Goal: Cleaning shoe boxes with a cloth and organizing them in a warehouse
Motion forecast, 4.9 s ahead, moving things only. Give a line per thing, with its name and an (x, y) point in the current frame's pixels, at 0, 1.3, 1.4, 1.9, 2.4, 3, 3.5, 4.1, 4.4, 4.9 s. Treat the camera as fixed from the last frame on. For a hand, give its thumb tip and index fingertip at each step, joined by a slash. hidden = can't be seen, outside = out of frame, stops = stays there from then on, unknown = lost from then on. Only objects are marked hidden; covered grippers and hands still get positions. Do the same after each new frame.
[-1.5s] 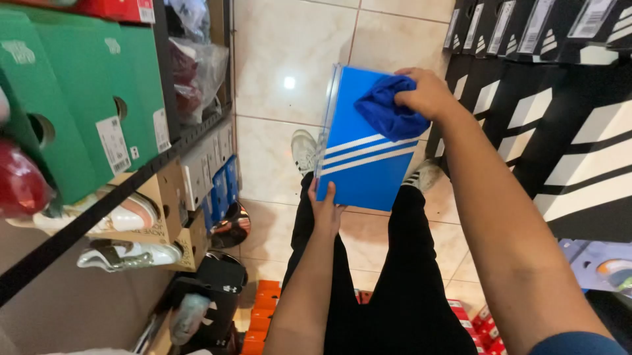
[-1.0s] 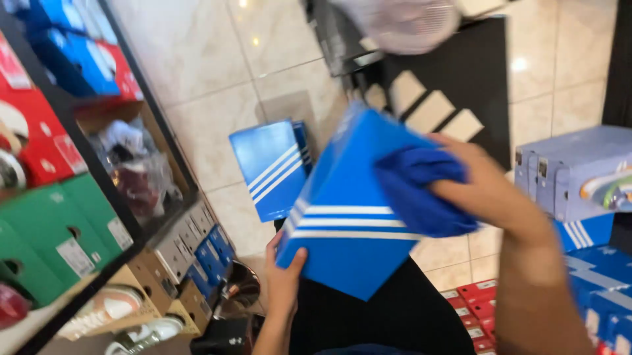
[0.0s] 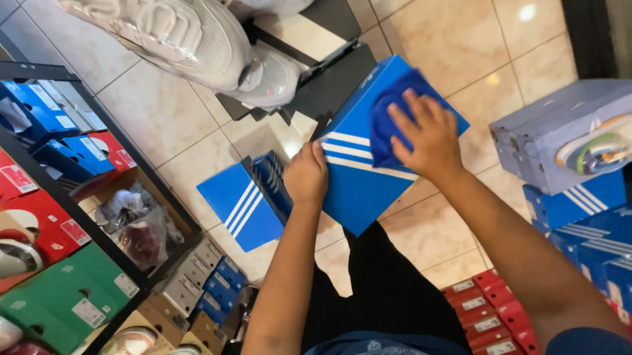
blue shoe box with white stripes: (380, 150) (384, 129) (387, 128) (394, 128) (391, 127) (391, 131) (387, 140) (386, 140) stops
dark blue cloth: (405, 118) (343, 162) (357, 170) (352, 169) (347, 189) (372, 194) (422, 163) (389, 196) (394, 195) (368, 257)
left hand: (319, 144)/(315, 154) (292, 147)/(296, 132) (303, 148)/(309, 139) (294, 151)/(307, 139) (286, 141)/(307, 139) (323, 137)/(317, 140) (326, 140)/(317, 143) (328, 139)/(315, 145) (327, 140)/(315, 144) (333, 140)/(320, 141)
right hand: (393, 139)/(388, 108) (325, 191)/(316, 164) (347, 192)/(338, 166) (333, 192)/(322, 170) (330, 215)/(317, 192) (355, 218)/(350, 195) (424, 164)/(432, 153) (391, 199)/(402, 189) (399, 195)/(404, 182) (375, 263)/(370, 244)

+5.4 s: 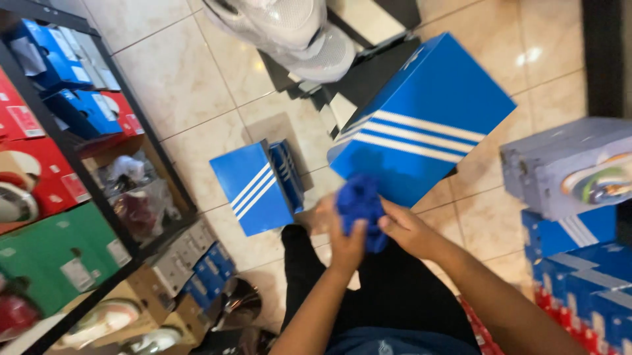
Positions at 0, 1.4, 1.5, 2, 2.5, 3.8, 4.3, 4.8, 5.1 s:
blue shoe box with white stripes: (423, 128) (417, 129) (417, 128) (425, 126) (428, 112) (433, 111) (454, 100) (445, 110) (452, 99)
dark blue cloth: (360, 209) (370, 205) (360, 203) (389, 66) (363, 92) (336, 116) (460, 109) (479, 50) (535, 83)
left hand: (362, 221)/(344, 199) (377, 213)/(365, 207) (359, 212)/(348, 209) (403, 68)/(398, 63) (371, 98)/(371, 92) (344, 127)/(346, 121) (356, 116)/(347, 101) (367, 116)/(354, 118) (365, 117)/(351, 121)
right hand: (379, 218)/(361, 196) (399, 129)/(428, 86) (399, 134)/(425, 87) (397, 135)/(422, 90) (397, 132)/(424, 88) (397, 127)/(426, 84) (397, 153)/(405, 112) (434, 21)/(437, 13) (481, 28)/(471, 60)

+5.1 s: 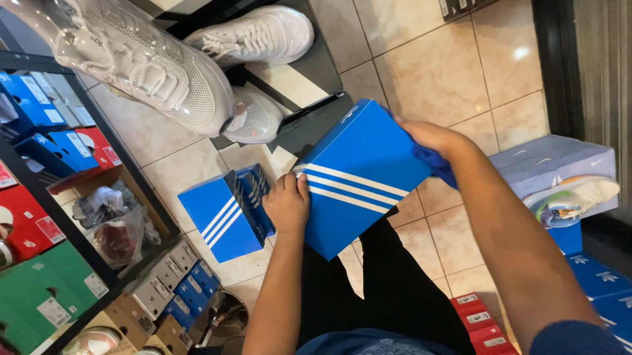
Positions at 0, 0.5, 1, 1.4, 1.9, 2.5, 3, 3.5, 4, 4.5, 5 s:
blue shoe box with white stripes: (360, 179) (357, 180) (359, 178) (363, 177) (368, 176) (369, 173) (370, 176) (368, 178) (366, 183) (352, 206) (331, 175)
dark blue cloth: (434, 163) (415, 152) (363, 164) (379, 195) (367, 205) (355, 216) (362, 216) (303, 228) (405, 256) (364, 242) (306, 108)
left hand: (304, 176)/(294, 176) (307, 176)/(296, 178) (301, 186)/(298, 174) (309, 174)/(299, 174) (304, 173)/(298, 175) (311, 174)/(317, 153) (314, 173)/(316, 153) (314, 173)/(317, 153) (312, 176)/(317, 155) (285, 205)/(299, 163) (250, 172)/(247, 131)
right hand: (379, 118)/(387, 133) (396, 116)/(396, 124) (346, 186)/(356, 153) (358, 210)/(362, 177) (339, 232)/(341, 199) (344, 219)/(390, 201) (368, 215)/(375, 211) (301, 184)/(311, 179) (384, 234)/(398, 212) (338, 234)/(356, 203) (302, 121)/(329, 96)

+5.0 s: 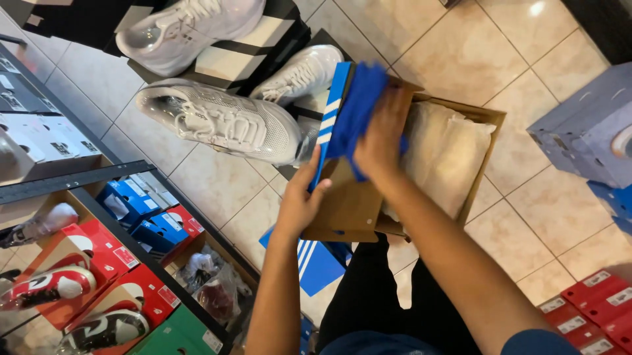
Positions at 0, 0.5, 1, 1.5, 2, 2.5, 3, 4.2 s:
blue shoe box with white stripes: (400, 163) (397, 165) (400, 166) (404, 165) (402, 163) (401, 159) (439, 177) (569, 261)
dark blue cloth: (357, 116) (347, 134) (378, 122) (365, 164) (363, 197) (346, 225) (505, 273) outside
left hand: (329, 182)/(318, 148) (324, 188)/(310, 155) (324, 184)/(315, 154) (319, 179)/(314, 155) (318, 181)/(314, 157) (316, 177)/(311, 154) (414, 179)/(386, 151) (596, 352)/(554, 254)
right hand: (357, 129)/(375, 98) (331, 152)/(332, 128) (385, 136)/(401, 111) (370, 174)/(371, 143) (373, 210)/(365, 187) (356, 236)/(341, 220) (507, 246)/(497, 223) outside/(570, 309)

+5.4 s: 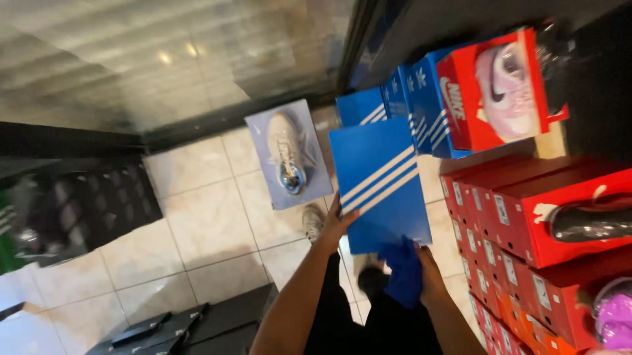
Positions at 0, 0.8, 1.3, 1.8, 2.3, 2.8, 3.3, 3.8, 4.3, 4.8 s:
blue shoe box with white stripes: (379, 185) (373, 123) stops
dark blue cloth: (403, 272) (381, 170) (382, 172) (383, 196) (383, 308) outside outside outside outside outside
left hand: (359, 210)/(342, 186) (364, 138)/(346, 132) (355, 128)/(347, 131) (349, 176)/(353, 175) (349, 302)/(352, 287) outside outside outside outside outside
right hand: (414, 243)/(396, 241) (387, 151)/(384, 153) (387, 155)/(384, 157) (390, 177)/(384, 178) (386, 301)/(362, 266) outside outside outside outside outside

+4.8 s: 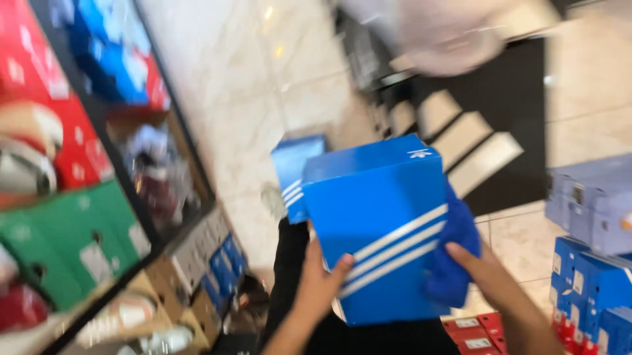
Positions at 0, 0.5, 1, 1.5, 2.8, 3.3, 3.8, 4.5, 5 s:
dark blue cloth: (454, 247) outside (515, 180) (549, 81) (587, 122) (590, 144) (583, 157) (610, 96) (572, 185)
blue shoe box with white stripes: (380, 237) (552, 162) (544, 149) (537, 154) (550, 154) (548, 152) (544, 155) (550, 159) (541, 151)
left hand: (347, 256)/(327, 228) (535, 164)/(484, 140) (518, 91)/(489, 60) (487, 94)/(458, 79) (502, 88)/(472, 76) (503, 89)/(473, 75) (504, 88)/(483, 66) (509, 88)/(491, 69) (500, 87)/(482, 67)
right hand: (449, 245)/(445, 220) outside (527, 214)/(537, 186) (553, 98)/(573, 59) (576, 140)/(613, 97) (579, 164)/(596, 129) (555, 184)/(575, 150) (564, 132)/(600, 92) (528, 212)/(562, 176)

